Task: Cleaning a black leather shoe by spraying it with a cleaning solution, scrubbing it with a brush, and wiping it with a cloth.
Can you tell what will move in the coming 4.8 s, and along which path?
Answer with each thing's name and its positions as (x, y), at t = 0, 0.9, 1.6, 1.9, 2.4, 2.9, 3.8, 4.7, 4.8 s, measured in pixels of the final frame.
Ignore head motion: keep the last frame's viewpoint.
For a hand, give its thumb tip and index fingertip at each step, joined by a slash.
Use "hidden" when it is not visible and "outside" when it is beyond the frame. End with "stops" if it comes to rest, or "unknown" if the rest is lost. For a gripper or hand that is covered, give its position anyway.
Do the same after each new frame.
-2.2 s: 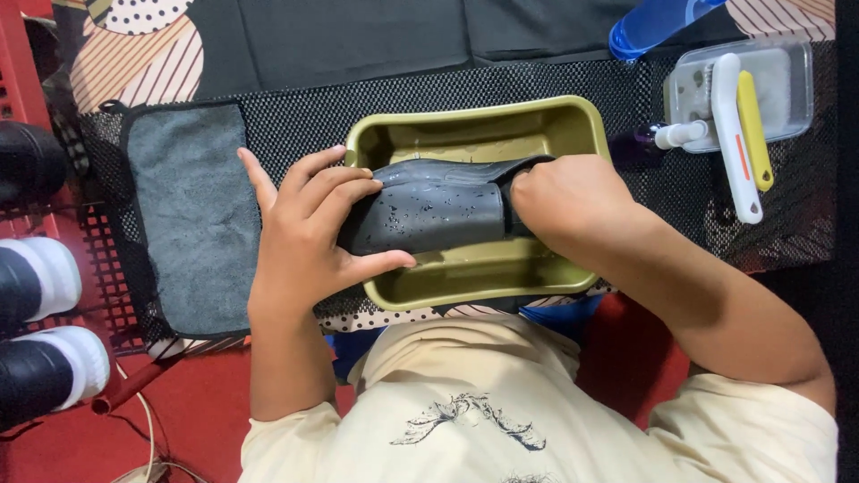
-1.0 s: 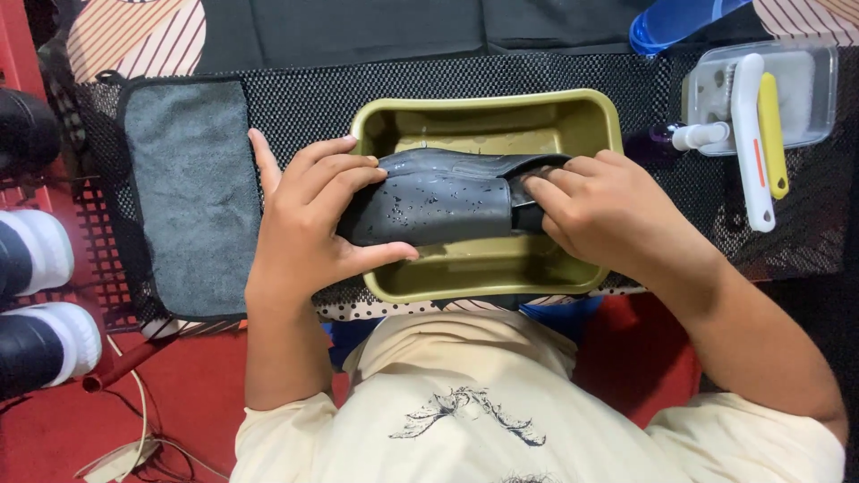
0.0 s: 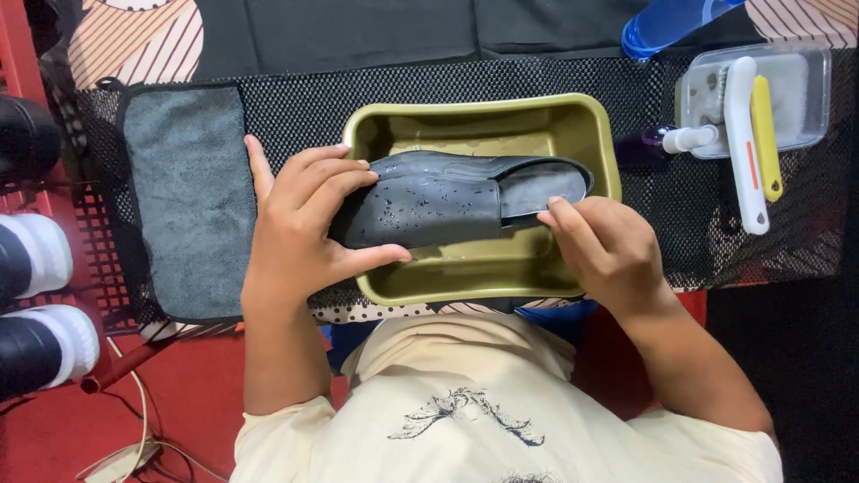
black dimpled insole: (540, 190) (532, 195) (537, 200) (538, 201) (535, 199) (539, 202) (534, 212) stops
left hand: (415, 257)/(373, 184) (471, 270)/(441, 195) (482, 229)/(484, 191) (480, 230)/(485, 191) (480, 234)/(484, 190) (477, 219)/(485, 195) (432, 263)/(434, 167) stops
right hand: (547, 217)/(553, 205) (567, 207)/(611, 155) (547, 232)/(573, 160) (532, 239)/(563, 152) (545, 233)/(561, 175) (569, 210)/(554, 161) (548, 247)/(549, 169) (535, 254)/(546, 172) (537, 251)/(550, 174)

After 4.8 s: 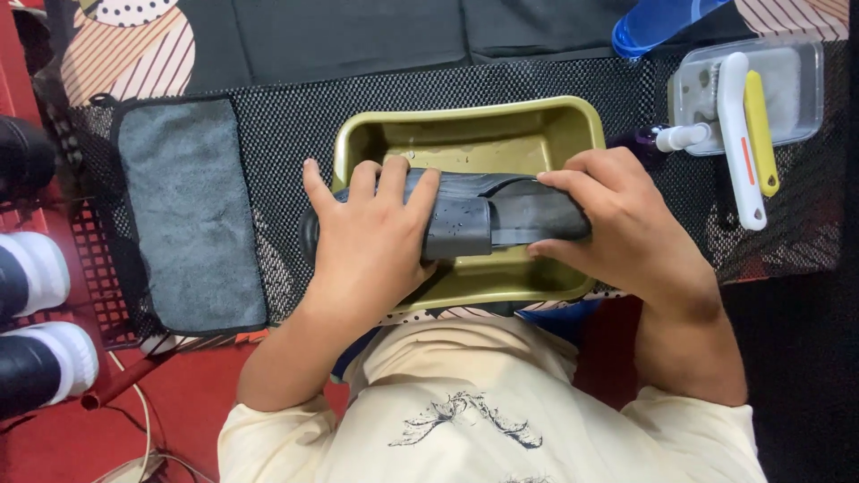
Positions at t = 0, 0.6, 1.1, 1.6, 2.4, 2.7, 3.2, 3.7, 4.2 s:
black dimpled insole: (529, 215) (531, 214) (534, 213) (531, 214) (517, 217) stops
left hand: (431, 268)/(427, 175) (437, 265)/(429, 177) (438, 266)/(430, 178) (433, 266)/(428, 177) (412, 267)/(412, 180) stops
right hand: (536, 253)/(546, 175) (523, 257)/(544, 175) (546, 255)/(564, 172) (530, 268)/(545, 169) (515, 254)/(528, 174) (512, 249)/(525, 180) (510, 253)/(524, 189) (511, 257)/(531, 178) (526, 259)/(533, 182)

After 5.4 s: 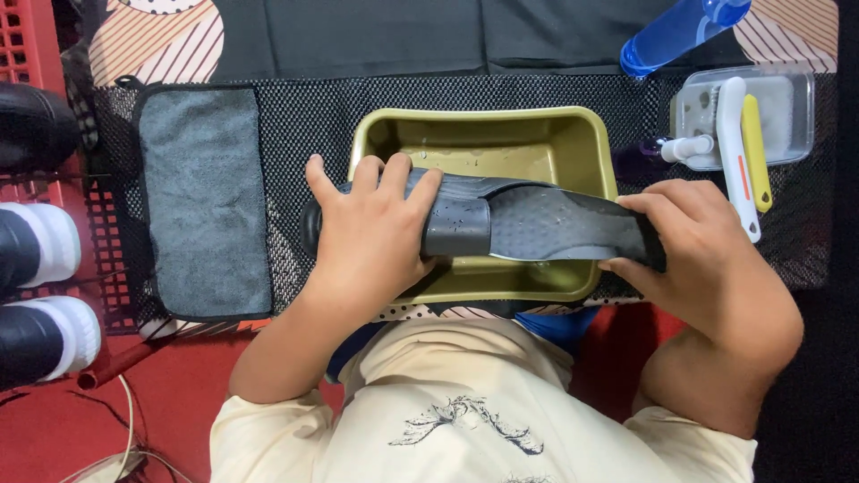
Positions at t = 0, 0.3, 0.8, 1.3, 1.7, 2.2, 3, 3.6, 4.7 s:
black leather slip-on shoe: (448, 215) (449, 216) (448, 217) (447, 217) (447, 219) (428, 213) stops
black dimpled insole: (553, 224) (560, 228) (592, 234) (620, 239) (624, 236) (578, 169) (458, 132) (411, 148) (211, 98)
left hand: (431, 262)/(431, 174) (431, 262)/(430, 176) (427, 264)/(428, 175) (429, 266)/(426, 178) (438, 268)/(425, 177) (485, 273)/(438, 198) (447, 267)/(420, 218) (397, 254)/(375, 222) (204, 163)/(168, 144)
right hand: (603, 265)/(623, 206) (614, 271)/(633, 210) (644, 285)/(663, 219) (673, 295)/(701, 230) (673, 293)/(711, 225) (602, 267)/(664, 181) (489, 268)/(513, 193) (455, 302)/(474, 216) (492, 241)/(498, 197)

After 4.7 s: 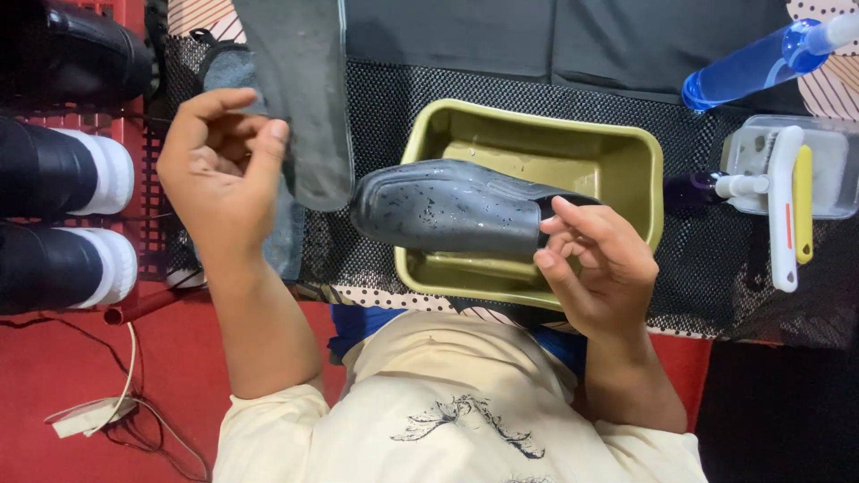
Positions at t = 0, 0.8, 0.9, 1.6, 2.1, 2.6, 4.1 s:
black leather slip-on shoe: (481, 211) (481, 211) (481, 211) (480, 206) (486, 207) (502, 197) (502, 198)
black dimpled insole: (302, 60) (349, 151) (356, 157) (378, 147) stops
left hand: (280, 123)/(253, 98) (328, 214)/(321, 200) (335, 220)/(331, 207) (338, 221)/(331, 209) (384, 233)/(349, 183) (395, 219)/(369, 174) (420, 234)/(392, 147)
right hand: (544, 246)/(560, 204) (580, 236)/(602, 194) (584, 235)/(606, 197) (589, 234)/(592, 219) (572, 244)/(571, 238) (587, 223)/(591, 220) (588, 247)/(592, 229)

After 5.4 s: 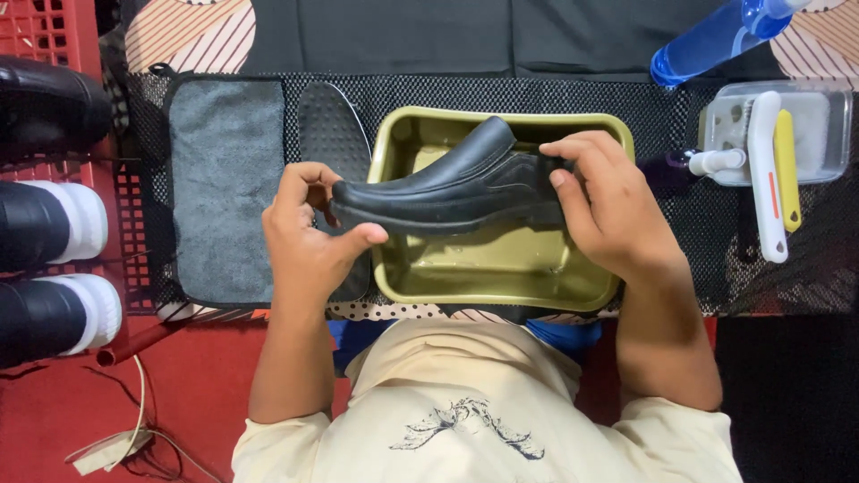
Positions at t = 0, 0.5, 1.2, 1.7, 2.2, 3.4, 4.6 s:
black leather slip-on shoe: (463, 188) (463, 182) (465, 206) (467, 209) (466, 182) (463, 224) (469, 209)
left hand: (390, 234)/(333, 184) (375, 227)/(335, 181) (357, 223)/(345, 161) (347, 216)/(326, 158) (341, 212)/(314, 163) (348, 240)/(337, 218) (367, 262)/(323, 167)
right hand: (557, 167)/(546, 150) (527, 219)/(531, 146) (564, 226)/(569, 192) (570, 230)/(574, 210) (592, 185)/(590, 201) (567, 234)/(587, 203) (547, 235)/(585, 229)

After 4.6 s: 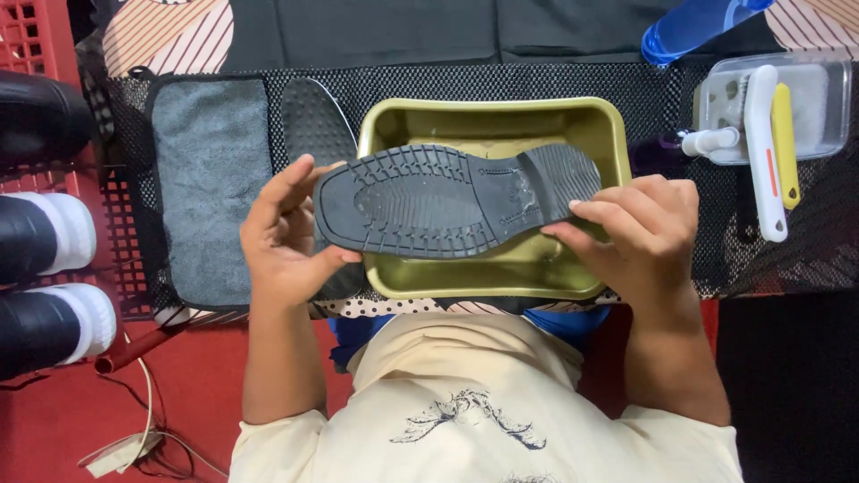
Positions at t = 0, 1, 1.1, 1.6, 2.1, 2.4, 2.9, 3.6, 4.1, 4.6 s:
black leather slip-on shoe: (456, 201) (447, 204) (451, 207) (444, 217) (450, 183) (453, 179) (460, 177) (467, 181) stops
left hand: (354, 259)/(304, 164) (336, 237)/(306, 159) (338, 243)/(307, 164) (333, 209)/(327, 183) (339, 178)/(312, 205) (339, 176)/(307, 213) (365, 219)/(335, 208) (312, 209)/(298, 256) (463, 279)/(456, 241) (386, 228)/(312, 171)
right hand: (538, 224)/(576, 216) (537, 249)/(559, 164) (545, 252)/(564, 162) (537, 228)/(549, 171) (538, 239)/(562, 199) (534, 238)/(563, 217) (565, 200)/(574, 205) (542, 218)/(588, 239) (548, 225)/(544, 221) (856, 50)/outside

